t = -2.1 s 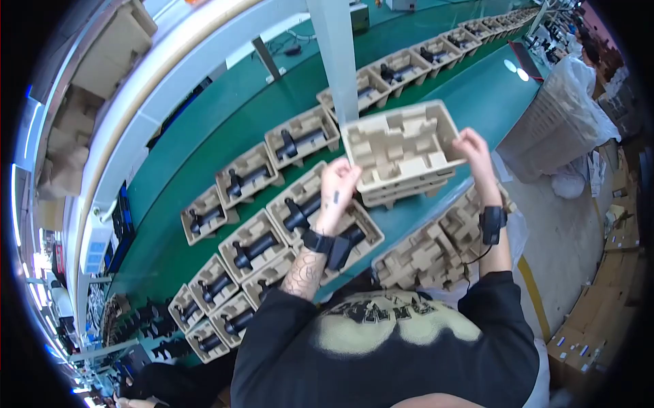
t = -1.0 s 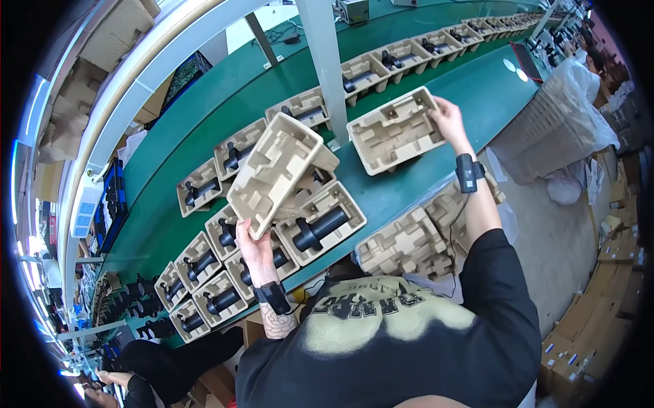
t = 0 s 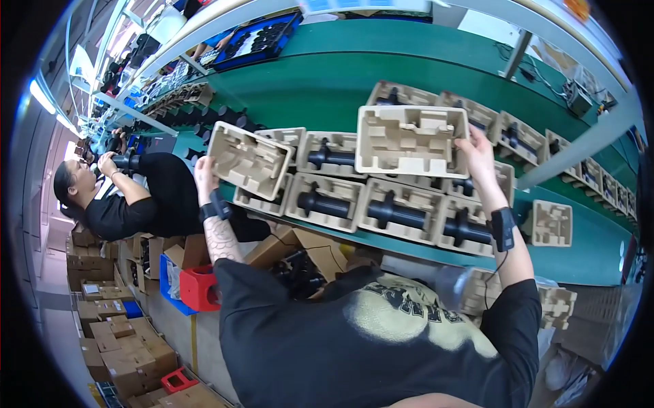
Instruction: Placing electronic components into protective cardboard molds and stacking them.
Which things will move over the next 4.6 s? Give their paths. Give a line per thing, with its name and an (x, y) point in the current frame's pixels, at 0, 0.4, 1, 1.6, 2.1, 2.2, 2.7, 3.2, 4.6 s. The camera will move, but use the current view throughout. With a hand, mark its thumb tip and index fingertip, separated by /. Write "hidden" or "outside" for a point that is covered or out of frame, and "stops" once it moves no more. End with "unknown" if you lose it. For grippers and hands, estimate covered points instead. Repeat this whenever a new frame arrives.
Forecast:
beige pulp tray: (248, 160) (261, 142) (265, 132) stops
beige pulp tray: (412, 142) (336, 144) (330, 135) stops
beige pulp tray: (552, 223) (552, 223) (547, 216) (469, 156) (413, 139) stops
black cylindrical component: hidden hidden hidden hidden (218, 173) (214, 171) (239, 187) (248, 120) (261, 138)
left hand: (210, 158)/(211, 157) (239, 147)/(240, 143) (218, 166)/(213, 163) (237, 169)/(229, 160) (216, 169)/(205, 165) (213, 168)/(202, 165) (257, 197)/(273, 204) (209, 146)/(212, 141) (231, 144)/(220, 131)
right hand: (456, 145)/(458, 128) (378, 148)/(382, 135) (543, 210)/(556, 209) (460, 184)/(470, 174) (382, 141)/(400, 125) (357, 143)/(373, 126) (244, 203)/(236, 180) (264, 132)/(259, 118) (269, 145)/(270, 134)

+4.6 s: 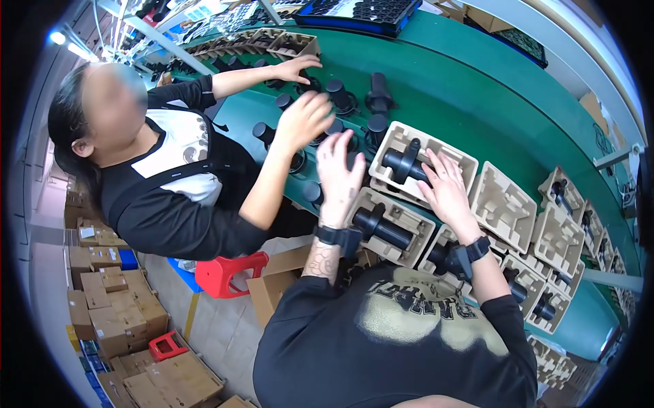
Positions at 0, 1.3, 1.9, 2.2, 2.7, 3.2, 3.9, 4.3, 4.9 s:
beige pulp tray: (558, 239) (558, 239) (558, 239) (558, 239) (558, 239) (558, 239) (541, 223) (558, 236) (558, 236)
black cylindrical component: (347, 158) (502, 201) (494, 204) stops
black cylindrical component: (376, 132) (376, 132) (376, 132) (362, 130) (495, 247) (566, 243) (552, 245) (554, 237) (554, 237)
beige pulp tray: hidden hidden hidden hidden hidden hidden hidden (549, 363) (534, 363)
left hand: (362, 157)/(350, 131) (468, 201)/(475, 184) (419, 164)/(428, 143) (374, 132)/(376, 118) (475, 262)/(478, 288) (553, 238)/(555, 219) (535, 249)/(540, 230) (538, 310)/(544, 299) (531, 347)/(527, 338)
right hand: (424, 182)/(426, 165) (510, 222)/(515, 201) (496, 202)/(507, 178) (509, 219)/(508, 198) (460, 281)/(463, 232) (559, 258)/(566, 241) (548, 205)/(552, 203) (560, 366)/(564, 367) (537, 380)/(542, 377)

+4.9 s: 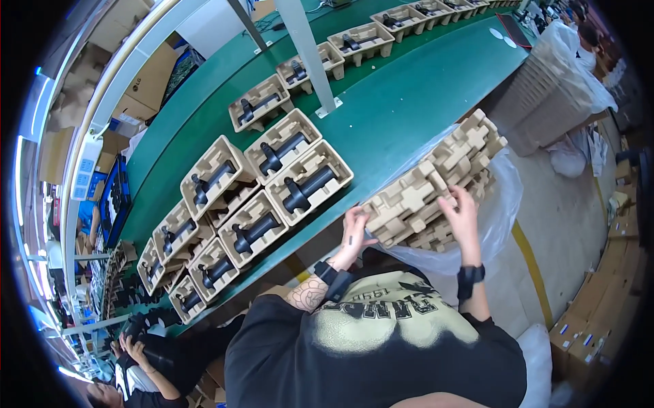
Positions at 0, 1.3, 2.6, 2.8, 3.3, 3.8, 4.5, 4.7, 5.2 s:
beige pulp tray: (405, 205) (286, 178) (175, 306) (180, 300) (176, 304) stops
beige pulp tray: hidden (267, 146) (301, 255) (262, 278) (189, 273) (199, 273) stops
black cylindrical component: hidden hidden hidden hidden hidden (175, 318) (176, 353) (198, 374) (229, 392)
black cylindrical component: hidden hidden hidden hidden hidden hidden (160, 299) (168, 288) (127, 315)
left hand: (364, 212)/(364, 208) (253, 220)/(246, 219) (177, 328)/(174, 325) (179, 318)/(176, 315) (162, 315)/(158, 312) (192, 335)/(185, 334) (178, 353)/(178, 362) (198, 377)/(200, 385) (225, 396)/(229, 401)
right hand: (443, 202)/(452, 186) (349, 161)/(346, 138) (297, 262)/(278, 253) (257, 263)/(236, 253) (188, 284)/(175, 275) (144, 302)/(139, 298) (151, 294)/(141, 291) (163, 290)/(159, 290) (133, 312)/(122, 302)

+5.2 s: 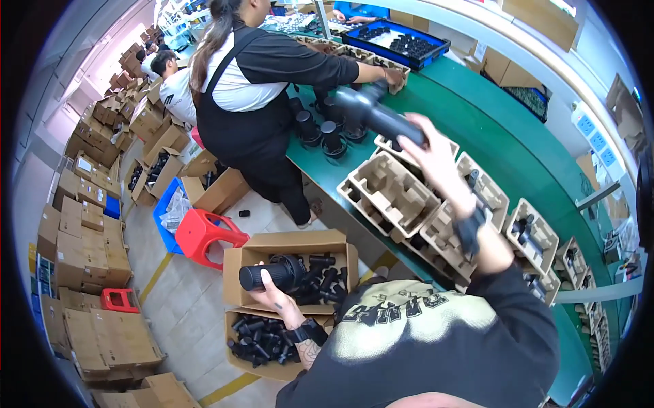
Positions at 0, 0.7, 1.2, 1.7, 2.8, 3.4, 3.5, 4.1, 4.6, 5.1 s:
beige pulp tray: (450, 237) (450, 237) (450, 237) (450, 237) (476, 241) (474, 252) stops
black cylindrical component: (273, 274) (305, 291) (413, 318) (405, 301) (468, 243) (472, 255) stops
black cylindrical component: (378, 115) (390, 191) stops
stack of beige pulp trays: hidden hidden hidden hidden (511, 375) (491, 374) (493, 376) (479, 370) (544, 398) (581, 371)
left hand: (263, 270)/(249, 268) (274, 295)/(284, 276) (392, 313)/(411, 309) (378, 292)/(398, 290) (459, 245)/(474, 228) (497, 374)/(502, 365) (497, 380)/(502, 371) (490, 379)/(508, 358) (550, 393)/(573, 354) (557, 327)/(558, 314)
right hand: (402, 139)/(408, 114) (383, 237)/(376, 206) (423, 338)/(413, 302) (427, 334)/(433, 297) (502, 374)/(509, 371) (482, 387)/(474, 375) (480, 390)/(474, 377) (476, 380)/(468, 370) outside unknown

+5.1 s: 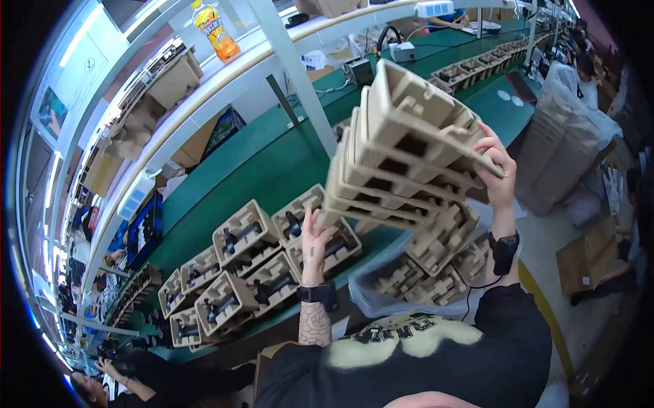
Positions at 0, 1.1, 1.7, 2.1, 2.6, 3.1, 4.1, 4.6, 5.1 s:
stack of beige pulp trays: (404, 158) (398, 163) (388, 185) (381, 189) stops
beige pulp tray: hidden hidden (379, 153) (359, 167) (258, 254) stops
beige pulp tray: hidden hidden hidden hidden (377, 171) (399, 166) (290, 178) (290, 177) (285, 180)
left hand: (319, 218)/(318, 208) (370, 122)/(360, 118) (339, 161)/(339, 169) (316, 196)/(304, 196) (247, 296)/(233, 288) (376, 186)/(373, 196) (258, 182)/(254, 189) (256, 186)/(256, 191) (302, 242)/(300, 237)
right hand: (469, 168)/(472, 154) (396, 115)/(384, 109) (424, 138)/(419, 137) (430, 156)/(424, 124) (320, 238)/(316, 215) (439, 144)/(445, 145) (341, 162)/(335, 150) (337, 158)/(334, 149) (320, 167)/(319, 157)

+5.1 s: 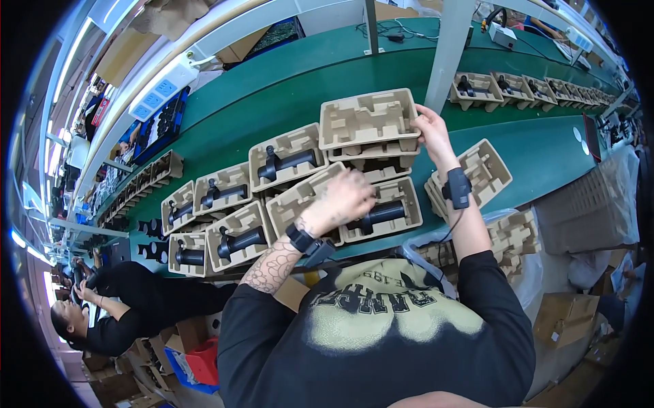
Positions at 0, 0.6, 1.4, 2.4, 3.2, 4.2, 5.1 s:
beige pulp tray: (305, 202) (307, 212) (306, 216) (310, 220) (302, 226) stops
beige pulp tray: (369, 118) (373, 104) (401, 197) (404, 197) (397, 194) (308, 221) (308, 221)
black cylindrical component: hidden hidden hidden hidden hidden (181, 267) (161, 303)
left hand: (369, 199)/(368, 192) (366, 197)/(367, 183) (336, 208)/(345, 195) (335, 210)/(346, 200) (316, 239)/(319, 226) (163, 244)/(155, 245) (146, 263)/(153, 265)
right hand: (414, 120)/(412, 107) (427, 117)/(427, 98) (451, 208)/(455, 181) (447, 205)/(449, 184) (445, 187)/(445, 175) (403, 178)/(411, 165) (195, 256)/(192, 219)

